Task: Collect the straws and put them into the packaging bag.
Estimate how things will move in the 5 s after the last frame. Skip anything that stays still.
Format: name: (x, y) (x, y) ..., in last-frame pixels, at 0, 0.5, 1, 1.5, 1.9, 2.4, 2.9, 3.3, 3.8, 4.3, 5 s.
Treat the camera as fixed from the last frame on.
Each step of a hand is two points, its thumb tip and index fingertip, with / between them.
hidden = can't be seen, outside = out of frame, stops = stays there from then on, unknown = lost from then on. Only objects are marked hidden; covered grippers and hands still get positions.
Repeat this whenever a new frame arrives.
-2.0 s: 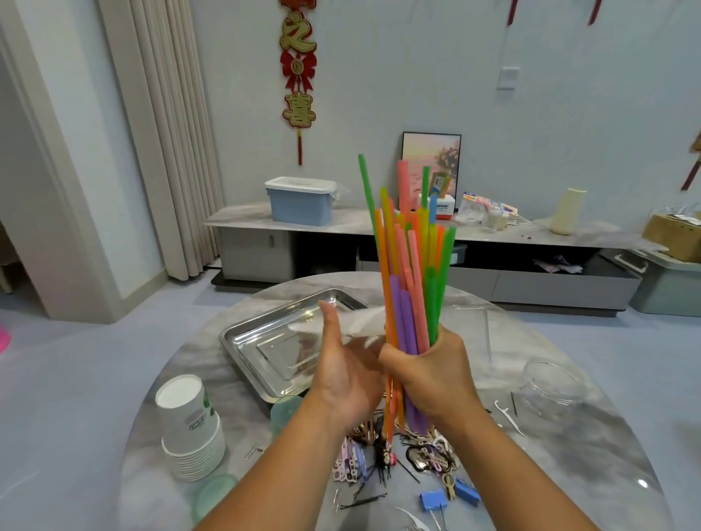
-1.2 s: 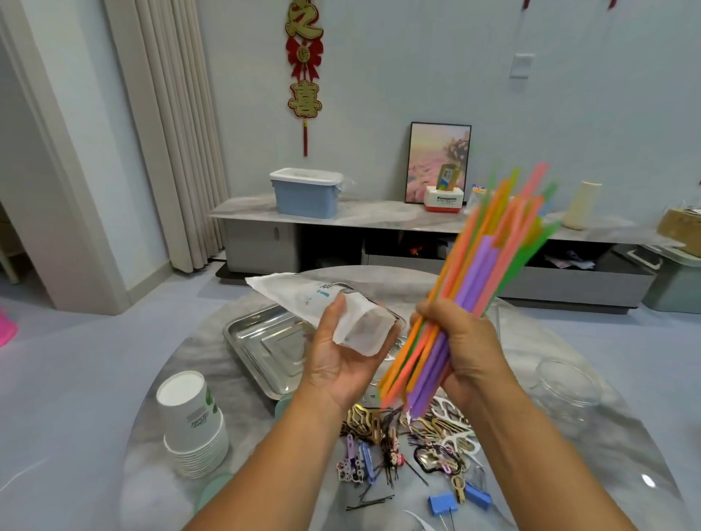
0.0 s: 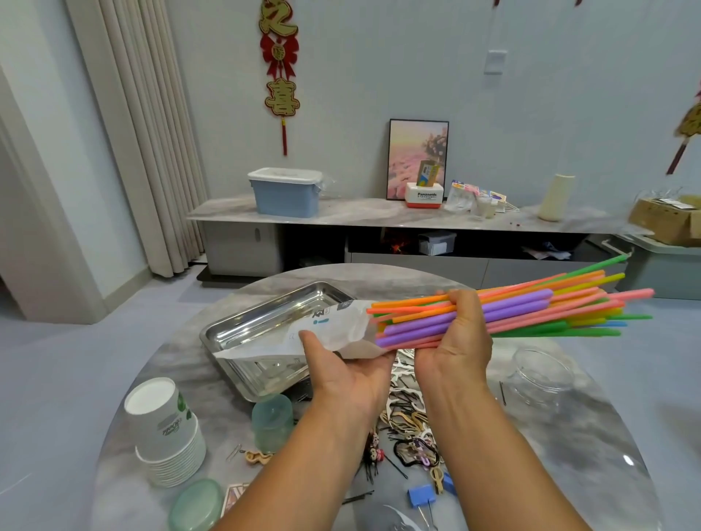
bundle of colorful straws: (498, 313) (513, 284) (513, 287) (464, 299) (426, 309) (379, 322) (357, 319) (378, 323) (418, 341) (431, 318) (434, 312)
translucent printed packaging bag: (307, 336) (314, 327) (311, 332) (294, 327) (283, 318) (280, 316) (329, 306) (358, 303) (404, 308) (421, 294) (424, 285)
stainless steel tray: (279, 339) (279, 339) (279, 339) (279, 339) (279, 339) (279, 339) (279, 339) (279, 339) (279, 339) (296, 329) (300, 246)
left hand: (311, 321)/(362, 314) (316, 305)/(383, 303) (398, 307)/(417, 315) (361, 299)/(383, 298) (360, 294)/(366, 298) (358, 299)/(361, 302) (407, 317)/(411, 316) (395, 310)/(412, 307) (365, 307)/(378, 339) (306, 362)/(311, 357) (288, 259)/(295, 261)
right hand: (437, 293)/(446, 296) (431, 278)/(444, 278) (413, 297)/(428, 297) (345, 314)/(364, 310) (440, 286)/(443, 286) (523, 285)/(514, 271) (449, 299)/(457, 283) (427, 280)/(393, 287) (410, 336)/(413, 333) (425, 307)/(419, 318) (427, 296)/(423, 303)

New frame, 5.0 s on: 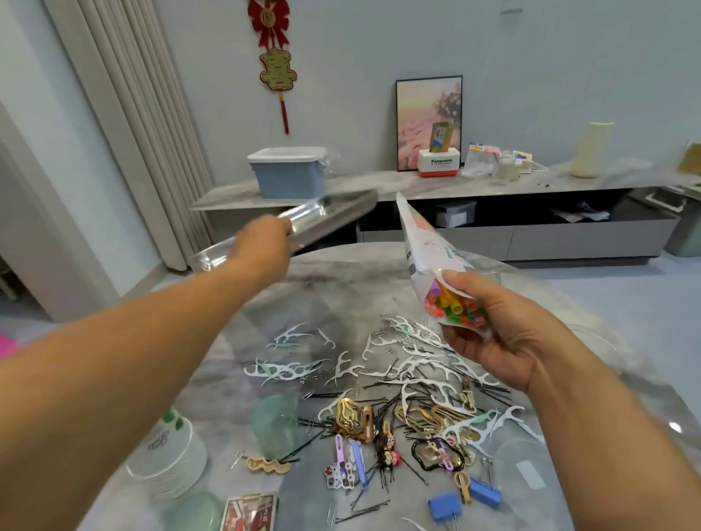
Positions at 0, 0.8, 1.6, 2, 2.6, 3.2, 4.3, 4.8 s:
bundle of colorful straws: (449, 296) (412, 317) (405, 220) hidden hidden hidden hidden hidden
translucent printed packaging bag: (435, 263) (398, 286) (393, 303) (367, 443) (353, 483) (364, 486) (380, 479) (389, 485)
stainless steel tray: (290, 228) (319, 316) (272, 347) stops
left hand: (280, 244)/(289, 246) (348, 354)/(341, 345) (438, 263)/(421, 205) (422, 328)/(410, 273) (392, 374)/(368, 306) (403, 397)/(391, 314) (352, 310)/(366, 309) (387, 311)/(392, 308)
right hand: (439, 276)/(436, 285) (400, 300)/(405, 307) (510, 123)/(441, 219) (354, 293)/(348, 258) (347, 353)/(352, 311) (342, 363)/(346, 343) (406, 333)/(412, 335) (392, 322)/(392, 274)

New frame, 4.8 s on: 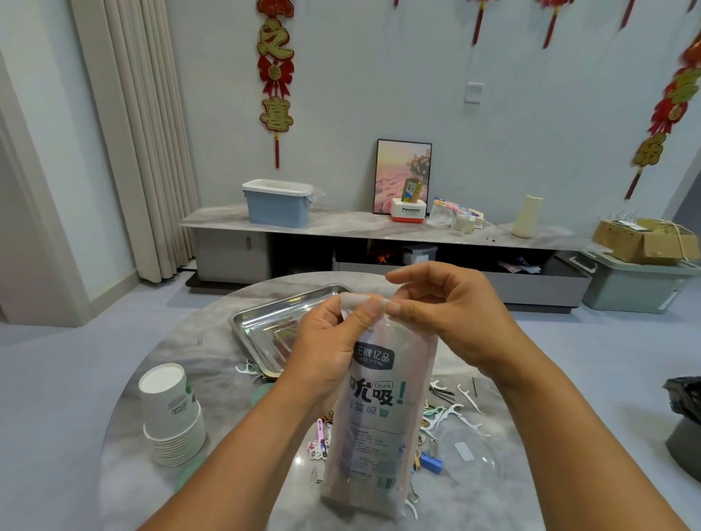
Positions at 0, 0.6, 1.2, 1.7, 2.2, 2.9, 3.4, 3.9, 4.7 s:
translucent printed packaging bag: (377, 405) (381, 409) (384, 385) (399, 391) (430, 392) (434, 364) (417, 316) (359, 315) (264, 293)
left hand: (382, 302)/(383, 304) (382, 300)/(383, 302) (369, 279)/(367, 284) (387, 290)/(383, 294) (415, 283)/(410, 256) (361, 276)/(358, 287) (383, 383)/(376, 348) (325, 322)/(312, 297) (256, 315)/(252, 299)
right hand: (386, 307)/(387, 281) (380, 303)/(390, 314) (403, 293)/(407, 301) (418, 297)/(418, 301) (426, 284)/(427, 288) (443, 258)/(450, 263) (501, 255)/(490, 262) (360, 334)/(362, 331) (301, 333)/(295, 327)

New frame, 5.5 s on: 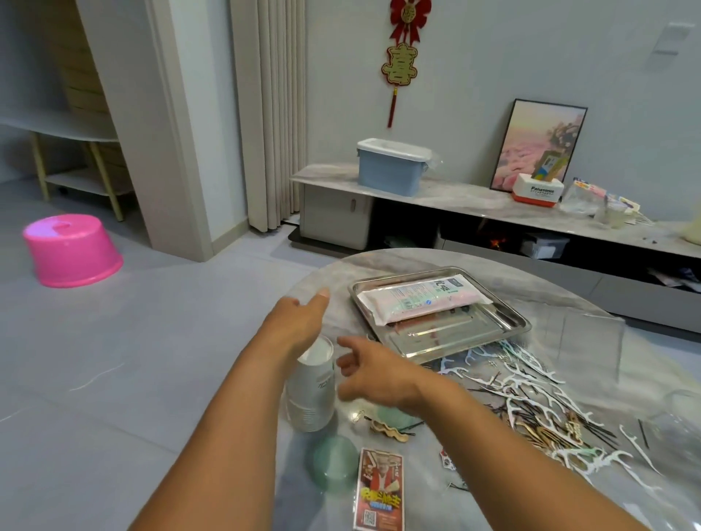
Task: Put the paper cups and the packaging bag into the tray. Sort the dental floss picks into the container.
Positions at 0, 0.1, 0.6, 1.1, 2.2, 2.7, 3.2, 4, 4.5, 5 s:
translucent printed packaging bag: (423, 298) (423, 298) (423, 298) (423, 298) (427, 244) (421, 231) (459, 241) (465, 267) stops
stainless steel tray: (440, 313) (440, 313) (440, 313) (440, 313) (408, 277) (399, 256) (449, 260) (465, 280) stops
stack of white paper cups: (311, 383) (310, 386) (332, 313) (432, 292) (387, 275) (375, 253) (421, 249) (423, 264) stops
pile of floss picks and hair clips: (515, 411) (515, 411) (515, 411) (515, 411) (515, 411) (515, 411) (485, 359) (474, 345) (464, 348) (471, 356)
left hand: (327, 286)/(301, 298) (344, 308)/(316, 332) (297, 271)/(320, 305) (382, 304)/(400, 322) (381, 319)/(386, 325) (372, 293)/(374, 300) (402, 277)/(404, 280) (402, 287)/(402, 289) (395, 303)/(397, 300) (447, 350)/(462, 338)
right hand: (335, 396)/(331, 342) (313, 435)/(310, 376) (343, 344)/(354, 294) (418, 285)/(454, 247) (490, 305)/(505, 288) (497, 341)/(510, 333) (493, 316)/(502, 306) (483, 351)/(466, 334) (490, 339)/(474, 326) (473, 359)/(461, 335)

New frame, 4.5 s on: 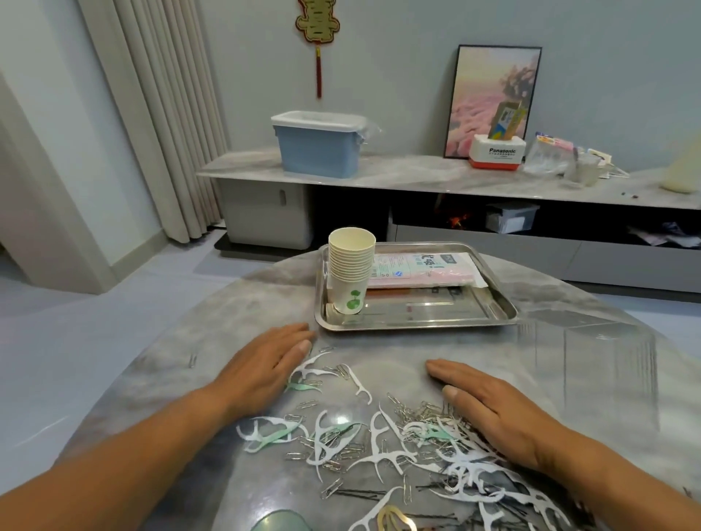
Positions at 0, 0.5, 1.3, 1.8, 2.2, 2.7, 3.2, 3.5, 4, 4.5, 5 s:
pile of floss picks and hair clips: (389, 454) (399, 480) (387, 503) outside outside outside outside outside outside outside outside
left hand: (305, 343)/(317, 331) (378, 426)/(403, 395) (340, 405)/(347, 361) (394, 435)/(407, 386) (451, 441)/(418, 391) (522, 486)/(495, 425) (495, 427)/(479, 382) (500, 469)/(490, 418) outside/(486, 515) outside outside/(287, 475)
right hand: (448, 388)/(426, 362) (423, 429)/(405, 384) (417, 431)/(400, 387) (521, 457)/(493, 407) (620, 496)/(609, 447) outside/(535, 463) (526, 466)/(511, 407) (527, 483)/(498, 427) outside/(493, 530) outside outside/(398, 481)

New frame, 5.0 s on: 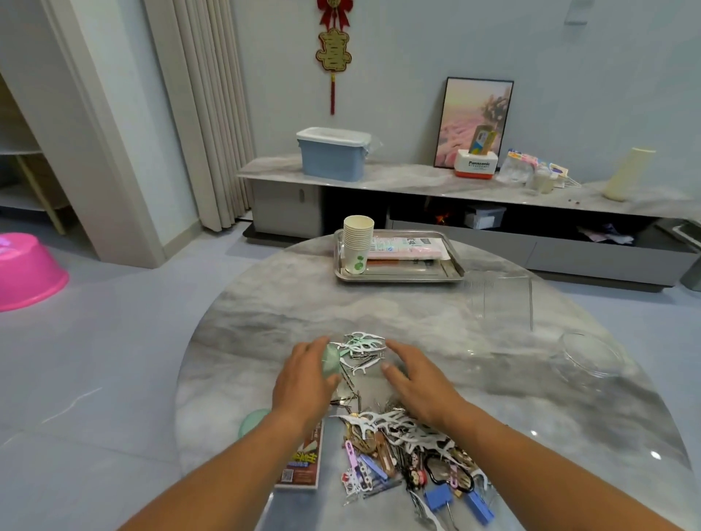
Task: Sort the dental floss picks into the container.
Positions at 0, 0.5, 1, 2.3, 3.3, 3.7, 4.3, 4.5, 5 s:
pile of floss picks and hair clips: (403, 449) (400, 442) (394, 439) (415, 450) (414, 451) (418, 459) stops
translucent green container: (328, 358) (268, 321) stops
round green lid: (253, 423) (253, 423) (253, 423) (263, 437) (358, 432) (359, 468) stops
small red printed card box: (301, 458) (301, 458) (301, 458) (312, 445) (352, 465) (356, 473) (360, 456) (337, 396) (280, 383)
clear round lid with white label: hidden hidden hidden (516, 490) (471, 470) (475, 454) (478, 442) (520, 421) (537, 414)
left hand: (341, 369)/(328, 330) (276, 327)/(268, 296) (331, 352)/(318, 336) (304, 424)/(261, 405) (356, 379)/(347, 361) (382, 486)/(377, 404) (360, 483)/(351, 438) (341, 428)/(330, 378) (294, 397)/(269, 369)
right hand: (381, 363)/(383, 336) (374, 336)/(382, 317) (343, 354)/(327, 340) (551, 452)/(534, 430) (494, 435)/(479, 413) (470, 494)/(468, 431) outside/(478, 418) (518, 481)/(532, 403) (519, 445)/(548, 402)

